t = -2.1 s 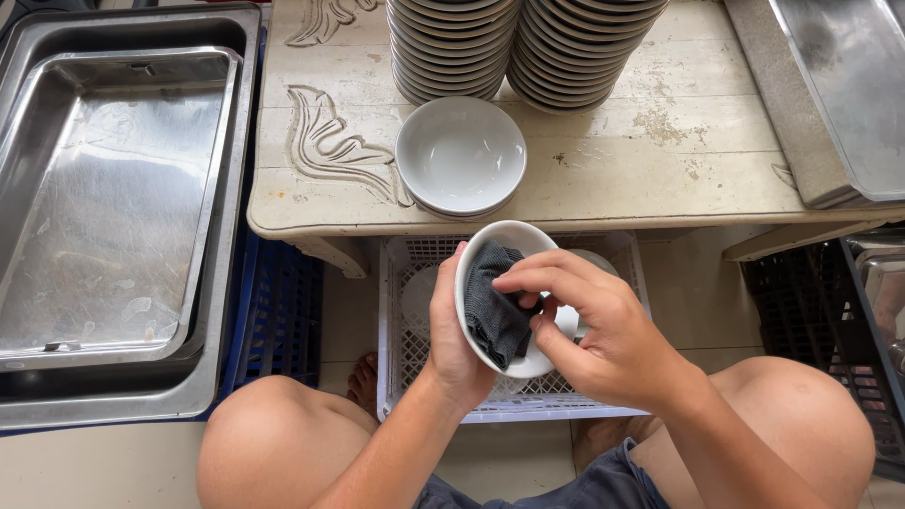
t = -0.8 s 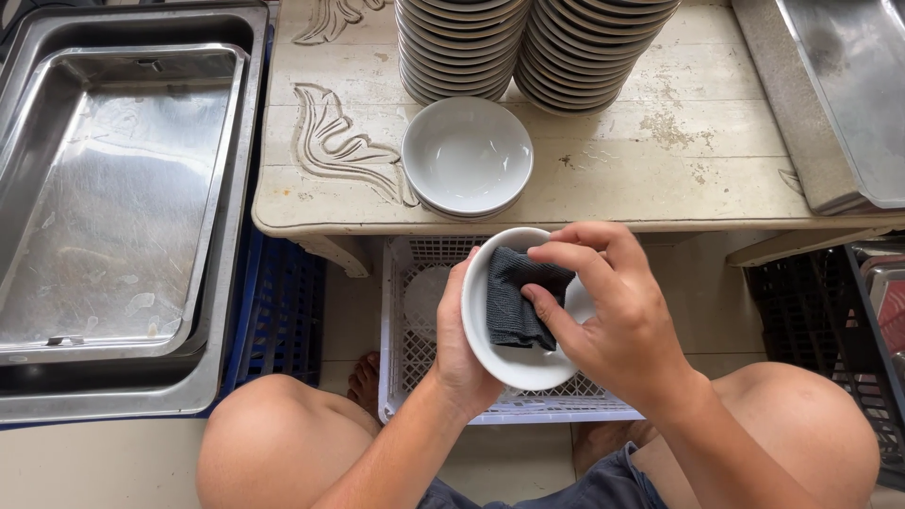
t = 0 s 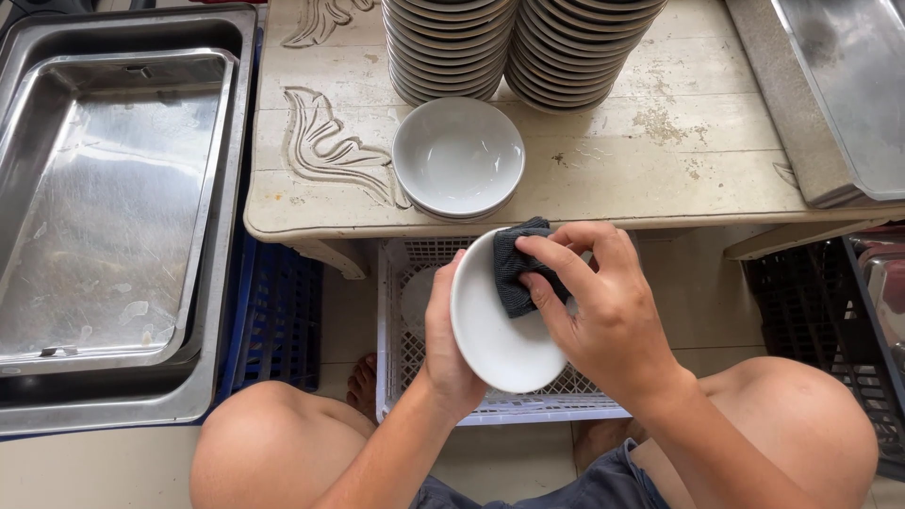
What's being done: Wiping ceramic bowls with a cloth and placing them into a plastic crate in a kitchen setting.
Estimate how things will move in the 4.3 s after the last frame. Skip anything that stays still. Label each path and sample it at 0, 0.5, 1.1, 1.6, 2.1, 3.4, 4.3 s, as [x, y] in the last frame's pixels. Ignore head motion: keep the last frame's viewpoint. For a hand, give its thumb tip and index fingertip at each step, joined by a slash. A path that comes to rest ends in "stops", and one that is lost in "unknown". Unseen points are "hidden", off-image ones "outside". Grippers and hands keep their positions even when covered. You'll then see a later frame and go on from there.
white ceramic bowl: [512, 311] [466, 286] [470, 284] [485, 296] [492, 311] [487, 332] [469, 312]
dark grey cloth: [525, 264] [496, 350] [476, 340] [562, 252] [528, 265] [513, 288] [536, 300]
left hand: [461, 252]/[521, 249] [399, 252]/[465, 245] [416, 259]/[475, 261] [386, 251]/[480, 242] [432, 247]/[526, 249] [447, 274]/[528, 267] [387, 247]/[509, 222]
right hand: [532, 271]/[527, 241] [517, 371]/[493, 330] [495, 353]/[476, 323] [573, 262]/[528, 243] [542, 283]/[524, 235] [531, 318]/[515, 264] [556, 348]/[552, 285]

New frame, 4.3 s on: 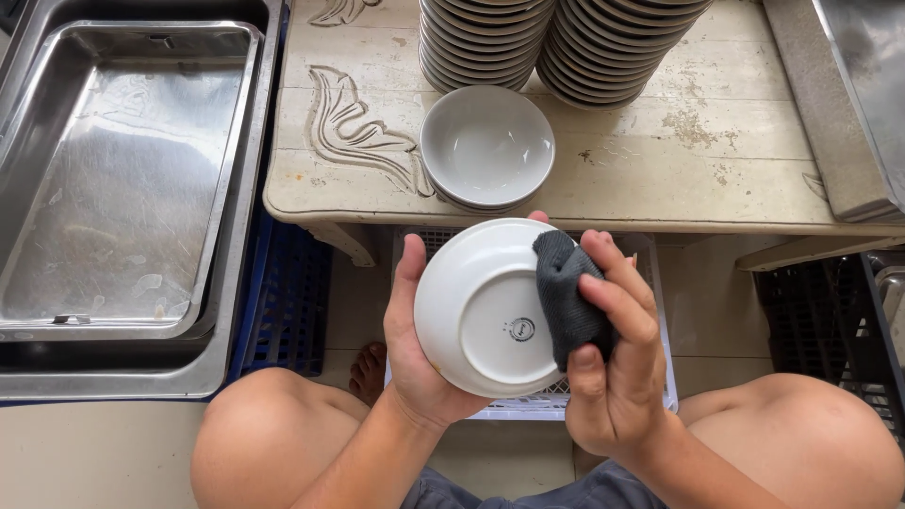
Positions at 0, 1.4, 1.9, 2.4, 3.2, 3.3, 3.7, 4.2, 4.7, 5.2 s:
white ceramic bowl: [498, 307] [505, 293] [484, 293] [486, 298] [544, 301] [558, 302] [590, 303] [603, 301] [602, 290] [608, 271]
dark grey cloth: [570, 298] [498, 315] [558, 293] [475, 340] [594, 304] [617, 302] [652, 311] [660, 310] [660, 308] [618, 283]
left hand: [416, 235]/[544, 216] [453, 255]/[513, 219] [408, 227]/[526, 196] [428, 246]/[491, 239] [512, 294]/[508, 289] [515, 305]/[513, 294] [547, 312]/[541, 298] [567, 308]/[557, 300] [572, 306]/[557, 300] [583, 273]/[591, 238]
right hand: [590, 349]/[588, 283] [512, 366]/[492, 313] [579, 346]/[584, 269] [490, 386]/[466, 347] [581, 329]/[600, 291] [602, 318]/[615, 292] [633, 320]/[648, 312] [644, 314]/[666, 314] [654, 305]/[667, 312] [630, 297]/[617, 263]

